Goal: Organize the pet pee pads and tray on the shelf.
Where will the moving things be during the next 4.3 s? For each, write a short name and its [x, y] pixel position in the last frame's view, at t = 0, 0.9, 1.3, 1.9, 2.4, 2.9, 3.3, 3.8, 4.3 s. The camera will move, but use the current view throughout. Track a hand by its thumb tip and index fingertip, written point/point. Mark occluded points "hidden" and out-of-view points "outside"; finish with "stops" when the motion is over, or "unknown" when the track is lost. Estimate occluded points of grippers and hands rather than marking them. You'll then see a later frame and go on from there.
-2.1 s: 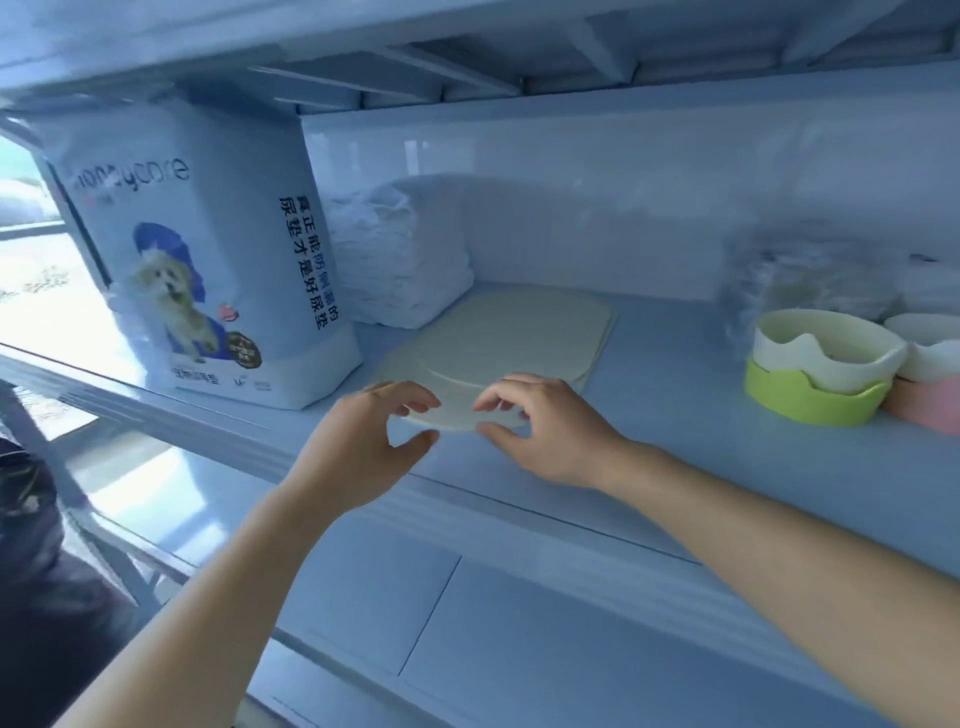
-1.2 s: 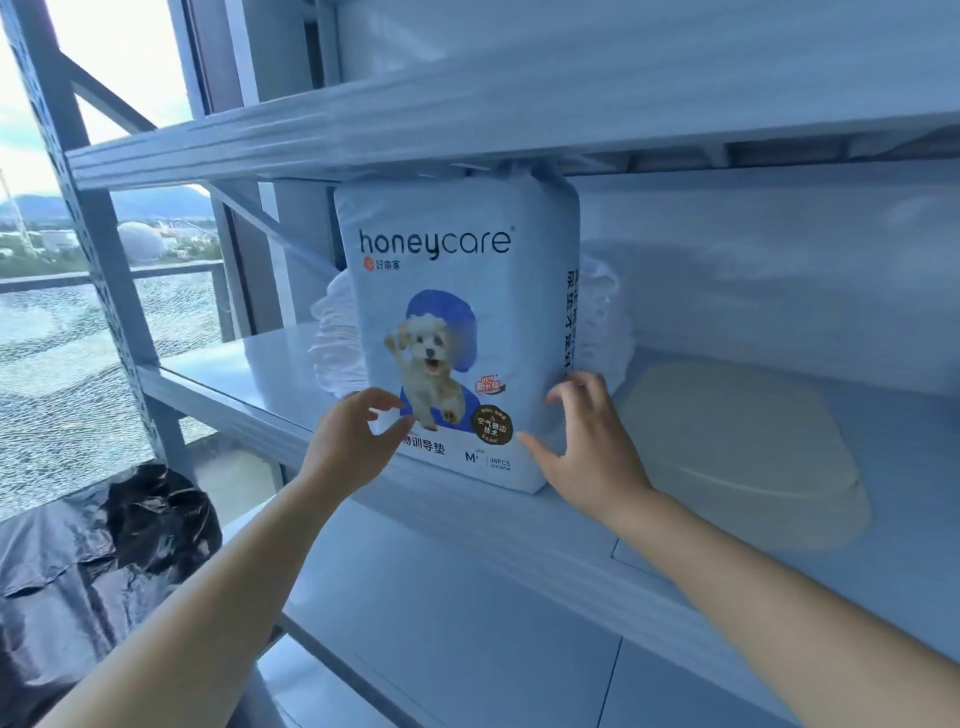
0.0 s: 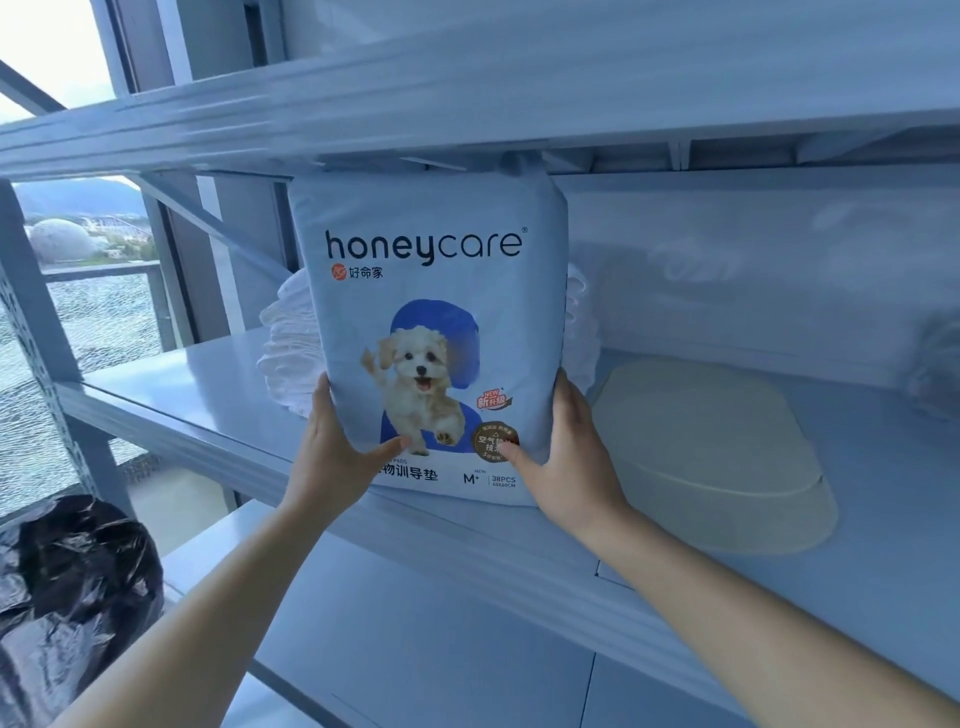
blue honeycare pee pad pack: [432, 333] [458, 322] [562, 311] [814, 320] [899, 310] [894, 323] [889, 300] [864, 305] [864, 299]
left hand: [411, 439]/[331, 370] [446, 461]/[354, 366] [545, 442]/[464, 343] [727, 416]/[721, 313] [812, 422]/[804, 333] [795, 464]/[827, 360] [791, 418]/[833, 325] [772, 422]/[823, 347] [761, 405]/[830, 381]
right hand: [497, 437]/[547, 360] [523, 456]/[575, 354] [629, 442]/[692, 334] [829, 448]/[881, 379] [943, 432]/outside [927, 478]/outside [913, 438]/outside [927, 415]/outside [934, 450]/[894, 394]

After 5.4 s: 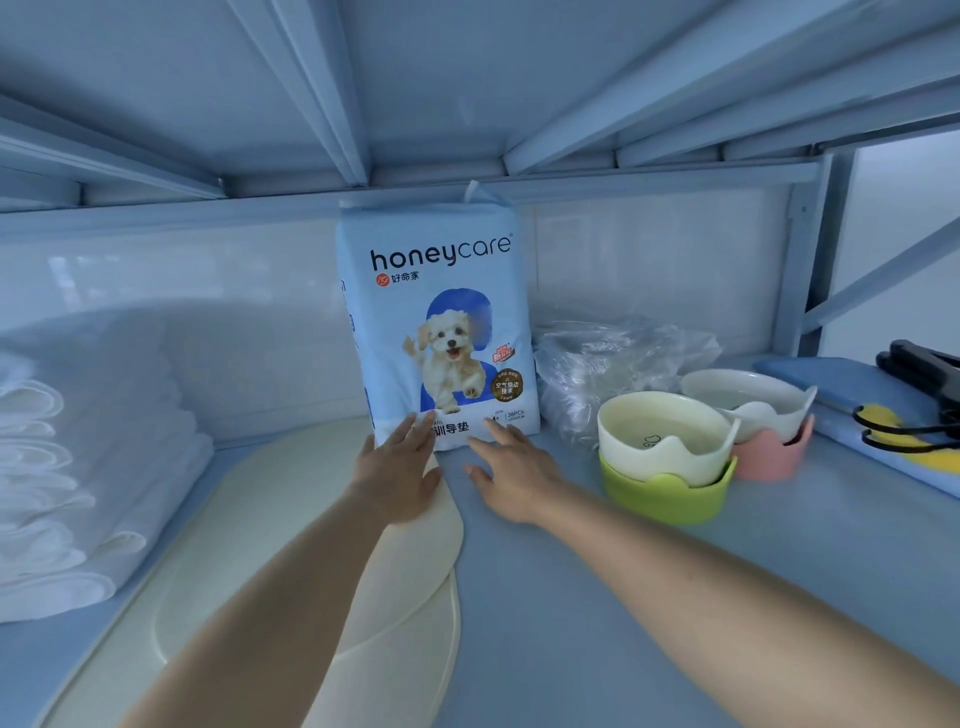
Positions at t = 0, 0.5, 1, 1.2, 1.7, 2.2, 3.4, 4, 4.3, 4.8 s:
beige silicone mat: [315, 507] [315, 507] [272, 542] [282, 527] [294, 515] [276, 560] [268, 622] [279, 585] [281, 599] [302, 607]
beige silicone mat with raised rim: [382, 675] [382, 675] [382, 675] [382, 675] [382, 675] [382, 675] [382, 675] [286, 596] [287, 608] [307, 618]
left hand: [438, 466]/[433, 422] [398, 561]/[392, 514] [350, 635]/[370, 590] [321, 594]/[373, 583] [321, 574]/[347, 573] [238, 668]/[303, 658] outside/[337, 720] outside/[340, 682] outside [350, 671]/[346, 670]
right hand: [468, 463]/[469, 432] [434, 491]/[427, 445] [417, 459]/[399, 410] [423, 458]/[410, 412] [411, 449]/[410, 412] [408, 438]/[408, 408] [426, 697]/[406, 633] [478, 667]/[432, 603] [480, 628]/[446, 580] [458, 509]/[441, 476]

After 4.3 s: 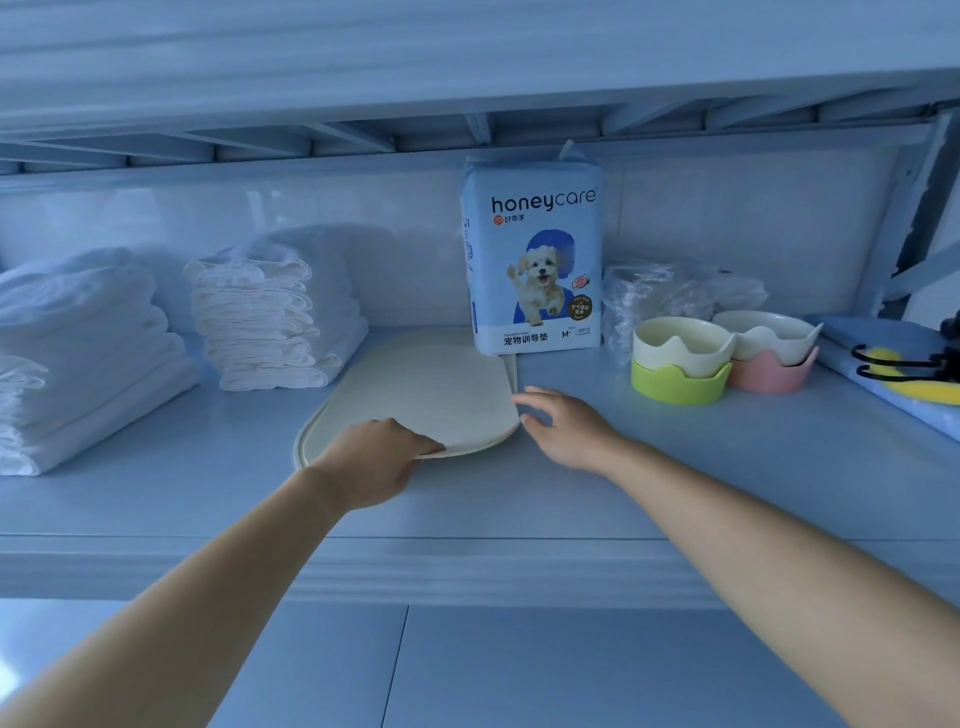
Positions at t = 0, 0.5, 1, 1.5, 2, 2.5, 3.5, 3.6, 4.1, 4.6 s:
beige silicone mat: [417, 393] [424, 399] [442, 409] stops
beige silicone mat with raised rim: [417, 405] [426, 415] [522, 377] [522, 377] [522, 377] [522, 377] [522, 377] [522, 377] [522, 377] [455, 342]
left hand: [410, 449]/[449, 439] [458, 392]/[453, 410] [463, 364]/[465, 373] [469, 356]/[468, 348] [470, 354]/[472, 340] [460, 346]/[458, 338] [446, 336]/[450, 334] [439, 332]/[439, 326] [438, 336]/[435, 315] [440, 335]/[439, 343]
right hand: [523, 414]/[508, 393] [523, 367]/[516, 349] [517, 352]/[506, 332] [509, 340]/[482, 328] [513, 345]/[491, 325] [509, 337]/[487, 316] [511, 326]/[483, 315] stops

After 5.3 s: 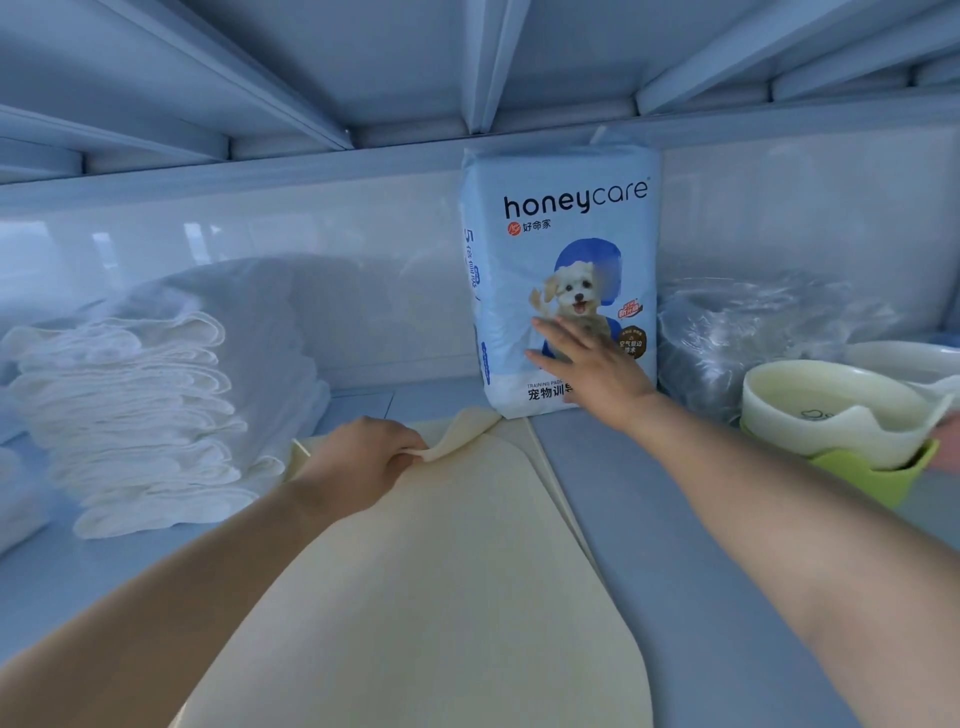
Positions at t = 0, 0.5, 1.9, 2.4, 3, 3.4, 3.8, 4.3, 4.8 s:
beige silicone mat: [427, 578] [413, 598] outside outside outside outside [424, 722] outside [410, 676]
beige silicone mat with raised rim: [442, 438] [430, 460] [434, 649] outside outside [414, 666] [405, 625] [389, 642] [355, 670]
left hand: [411, 445]/[425, 450] [370, 483]/[385, 485] outside outside outside outside/[348, 726] [227, 626]/[247, 547] [202, 662]/[209, 649] outside/[242, 698]
right hand: [570, 390]/[530, 342] [569, 396]/[527, 342] [578, 688]/[522, 689] outside outside [514, 700]/[498, 637] [439, 569]/[430, 477] [432, 607]/[417, 580] outside/[339, 652]

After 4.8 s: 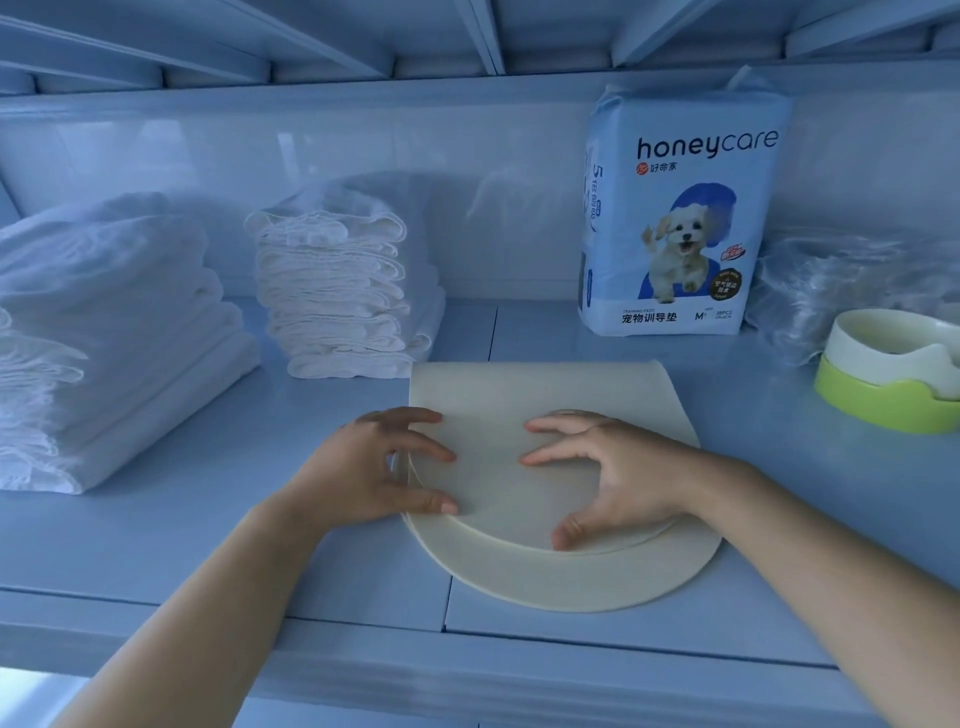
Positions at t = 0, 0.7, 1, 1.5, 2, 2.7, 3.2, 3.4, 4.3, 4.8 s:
beige silicone mat: [555, 525] [555, 525] [555, 525] [555, 525] [555, 525] [543, 512] [568, 525] [566, 531] [550, 494] [544, 496]
beige silicone mat with raised rim: [540, 453] [543, 405] [530, 352] [532, 351] [535, 374] [556, 454] [575, 496] [572, 512] [553, 479] [547, 482]
left hand: [456, 513]/[460, 464] [454, 451]/[469, 446] [427, 398]/[437, 373] [412, 383]/[416, 370] [420, 367]/[447, 322] [412, 404]/[464, 395] [499, 582]/[511, 556] [482, 616]/[492, 584] [512, 408]/[529, 366] [521, 433]/[534, 367]
right hand: [549, 549]/[512, 454] [561, 466]/[555, 462] [585, 329]/[569, 334] [584, 372]/[583, 382] [600, 423]/[583, 425] [606, 541]/[608, 538] [553, 584]/[550, 579] [550, 632]/[554, 616] [621, 426]/[614, 394] [610, 424]/[615, 362]

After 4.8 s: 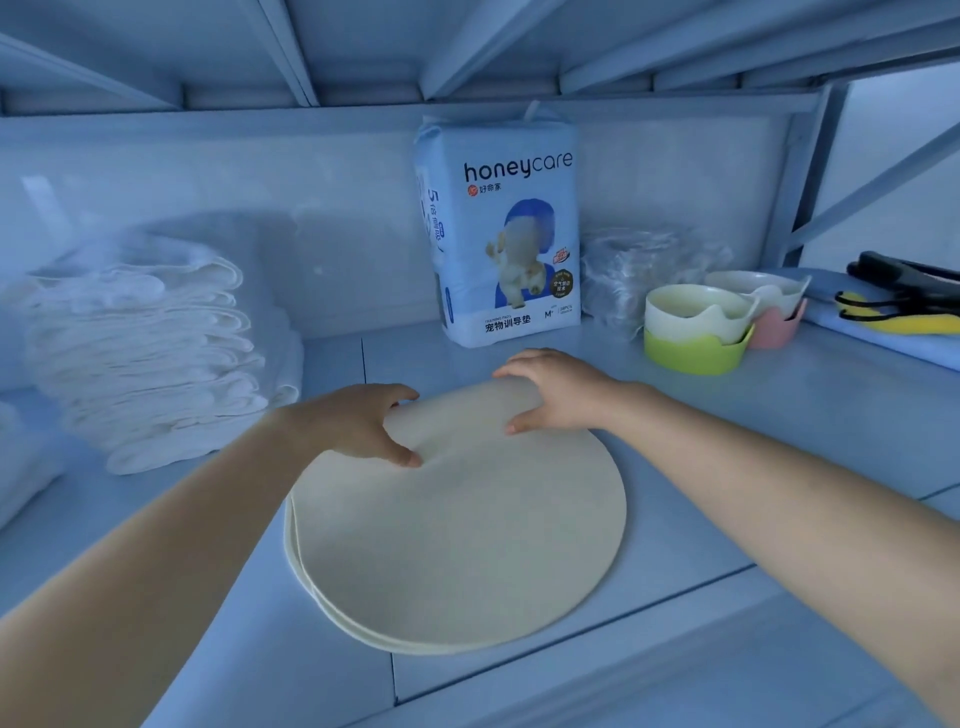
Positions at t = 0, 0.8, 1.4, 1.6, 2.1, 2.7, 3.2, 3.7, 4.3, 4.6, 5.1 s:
beige silicone mat: [458, 518] [466, 518] [557, 416] [557, 421] [566, 416] [566, 416] [566, 416] [563, 401] [563, 403] [562, 396] [563, 395]
beige silicone mat with raised rim: [458, 503] [463, 497] [556, 398] [555, 403] [563, 397] [563, 397] [563, 397] [559, 378] stops
left hand: [421, 461]/[416, 392] [417, 442]/[405, 410] [518, 359]/[511, 333] [512, 377]/[516, 323] [549, 414]/[562, 405] [578, 500]/[592, 430] [579, 491]/[587, 429] [567, 441]/[584, 417] [533, 451]/[578, 425] [530, 416]/[543, 414] [560, 457]/[567, 417]
right hand: [501, 429]/[491, 369] [485, 407]/[491, 374] [579, 333]/[579, 309] [576, 350]/[572, 314] [587, 401]/[574, 394] [616, 469]/[563, 415] [626, 480]/[566, 417] [611, 438]/[578, 420] [612, 448]/[582, 420] [610, 437]/[596, 422] [630, 422]/[612, 421]

